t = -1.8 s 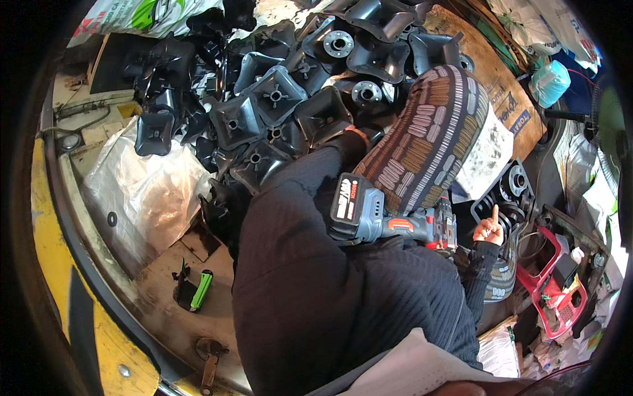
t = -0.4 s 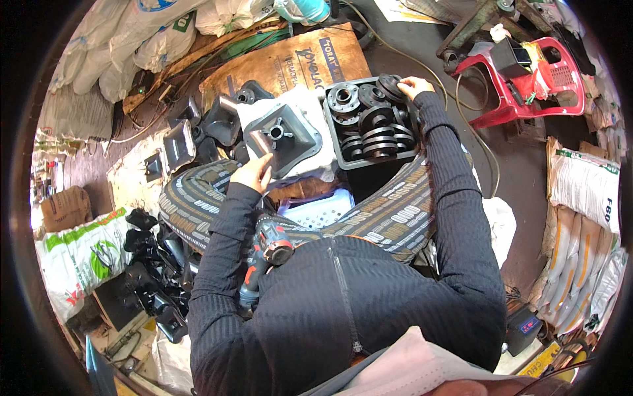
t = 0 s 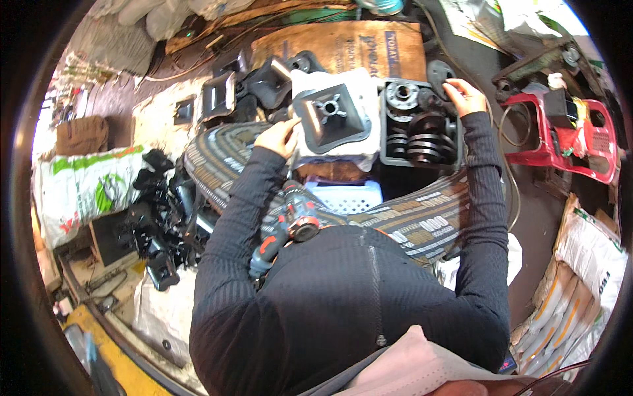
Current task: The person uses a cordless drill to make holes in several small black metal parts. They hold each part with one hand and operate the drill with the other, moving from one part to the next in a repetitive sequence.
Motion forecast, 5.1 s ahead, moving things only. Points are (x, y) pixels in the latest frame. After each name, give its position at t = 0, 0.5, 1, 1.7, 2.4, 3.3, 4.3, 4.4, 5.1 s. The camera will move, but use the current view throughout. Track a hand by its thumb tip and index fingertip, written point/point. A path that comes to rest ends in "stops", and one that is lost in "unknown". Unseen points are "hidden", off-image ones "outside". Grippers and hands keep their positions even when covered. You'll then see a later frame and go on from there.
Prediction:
blue cordless drill: (289, 223) (291, 220) (285, 212) (290, 172) (287, 166) (274, 149) (283, 94) (278, 92) (276, 91)
round metal flange with holes: (441, 77) (336, 108) (333, 109) (333, 109) (333, 109) (330, 111) (322, 111) (318, 111) (315, 113)
left hand: (296, 134)/(296, 120) (274, 261)/(276, 222) (280, 235)/(273, 192) (303, 201)/(300, 166) (299, 191)/(298, 177) (288, 174)/(293, 147) (291, 114)/(292, 84) (286, 115)/(286, 83) (286, 113)/(278, 113)
right hand: (444, 87)/(444, 83) (344, 117)/(344, 113) (348, 115)/(344, 113) (362, 128)/(349, 119) (357, 134)/(343, 138) (370, 123)/(359, 124) (340, 110)/(338, 113) (336, 110)/(334, 112) (335, 111)/(333, 113)

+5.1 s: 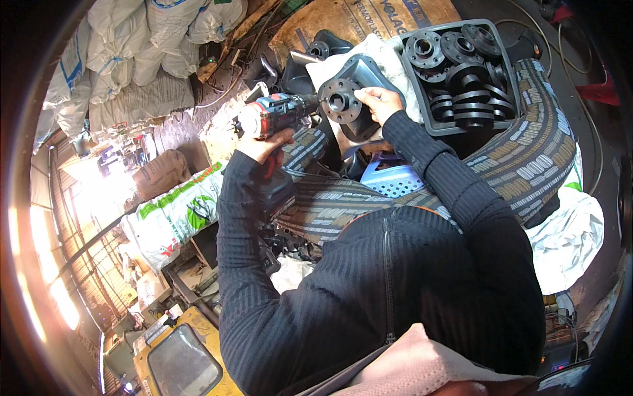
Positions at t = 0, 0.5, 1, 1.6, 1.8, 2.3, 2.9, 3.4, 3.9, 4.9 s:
blue cordless drill: (275, 115) (276, 115) (284, 106) (295, 115) (293, 111) (318, 195) (322, 192) (330, 188) (323, 188) (309, 183)
round metal flange with holes: (340, 101) (341, 100) (348, 99) (354, 106) (352, 101) (357, 94) (347, 98) stops
handful of small silver screws: hidden hidden hidden hidden hidden hidden (401, 121) (396, 130) (391, 136) (387, 144)
left hand: (292, 132)/(288, 131) (292, 134)/(285, 119) (295, 124)/(288, 101) (303, 135)/(306, 111) (307, 132)/(303, 105) (326, 216)/(317, 187) (339, 212)/(334, 183) (344, 204)/(342, 183) (336, 208)/(332, 187) (325, 204)/(319, 190)
right hand: (356, 94)/(358, 95) (357, 93)/(359, 95) (363, 95)/(368, 95) (367, 100)/(372, 102) (367, 96)/(373, 97) (368, 89)/(376, 89) (403, 100)/(382, 99) (388, 107)/(368, 107) (376, 117)/(362, 118) (377, 128)/(373, 133)

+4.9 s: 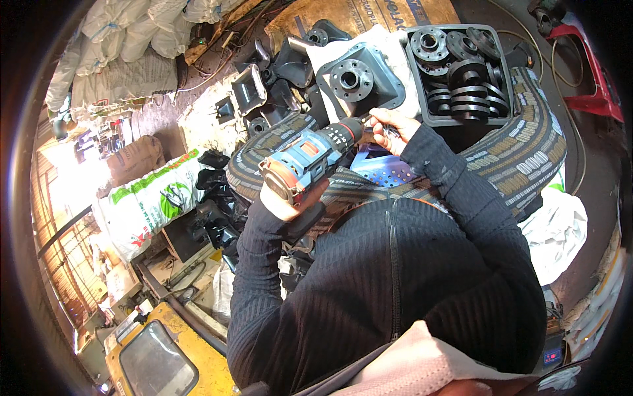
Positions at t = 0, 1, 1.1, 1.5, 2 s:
blue cordless drill: (309, 160) (315, 114) (317, 111) (328, 104) (328, 99)
left hand: (324, 184)/(319, 168) (323, 133)/(325, 107) (323, 132)/(327, 108) (326, 125)/(329, 99) (330, 123)/(328, 105)
right hand: (378, 113)/(373, 117) (376, 83)/(372, 84) (367, 84)/(366, 86) (366, 84)/(365, 92) (364, 83)/(365, 91)

